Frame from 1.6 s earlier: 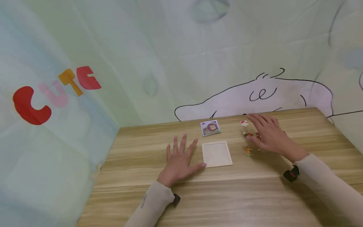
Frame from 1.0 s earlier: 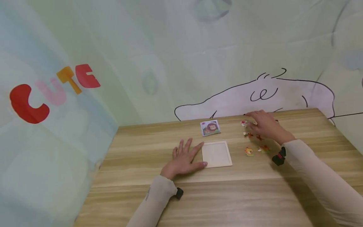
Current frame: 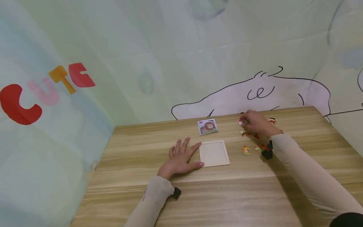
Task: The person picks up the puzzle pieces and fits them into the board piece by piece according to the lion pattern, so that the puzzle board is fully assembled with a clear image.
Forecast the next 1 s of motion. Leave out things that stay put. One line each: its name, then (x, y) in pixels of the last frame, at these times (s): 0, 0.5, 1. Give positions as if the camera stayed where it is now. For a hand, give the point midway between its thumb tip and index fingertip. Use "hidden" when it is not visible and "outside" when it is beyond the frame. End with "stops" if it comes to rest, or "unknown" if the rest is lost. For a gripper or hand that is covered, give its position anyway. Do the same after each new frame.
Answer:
white puzzle piece with pink spot: (242, 122) (240, 119) (233, 119)
right hand: (233, 123) (234, 117) (226, 117)

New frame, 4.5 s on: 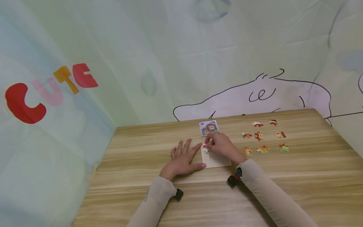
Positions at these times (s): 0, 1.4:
right hand: (199, 145) (210, 134)

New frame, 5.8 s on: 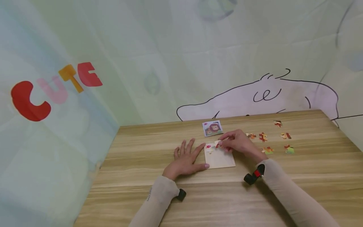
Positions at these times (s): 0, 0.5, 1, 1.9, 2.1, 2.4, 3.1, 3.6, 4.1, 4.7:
right hand: (212, 142) (210, 145) (211, 145) (212, 142) (217, 138) (229, 131) (259, 122) (275, 120) (269, 122) (273, 122)

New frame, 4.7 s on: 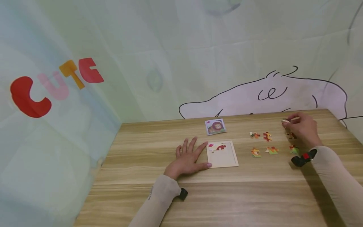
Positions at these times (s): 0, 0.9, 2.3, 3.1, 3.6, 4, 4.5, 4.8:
puzzle piece with dark green corner: (286, 123) (265, 125) (229, 146) stops
right hand: (278, 121) (257, 123) (223, 143) (219, 143) (220, 143) (222, 142) (238, 134) (246, 132)

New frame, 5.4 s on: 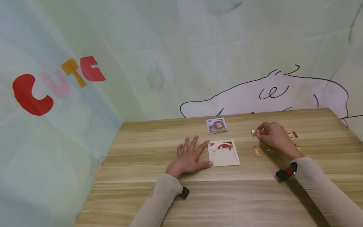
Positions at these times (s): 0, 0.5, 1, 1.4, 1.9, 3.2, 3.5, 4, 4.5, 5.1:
green, white and orange puzzle piece: (256, 133) (250, 135) (238, 139) (225, 148) (217, 153) stops
right hand: (249, 133) (243, 134) (231, 139) (220, 144) (211, 149) (210, 148) (210, 148) (228, 137) (254, 132) (259, 133)

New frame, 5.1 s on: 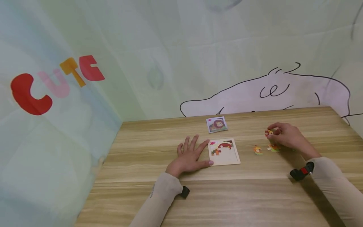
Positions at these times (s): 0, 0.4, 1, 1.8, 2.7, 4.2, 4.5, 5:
red and yellow lion face puzzle piece: (269, 132) (270, 131) (252, 135) (228, 148) (222, 150) stops
right hand: (259, 132) (260, 132) (242, 135) (219, 145) (214, 147) (237, 135) (251, 131) (276, 128)

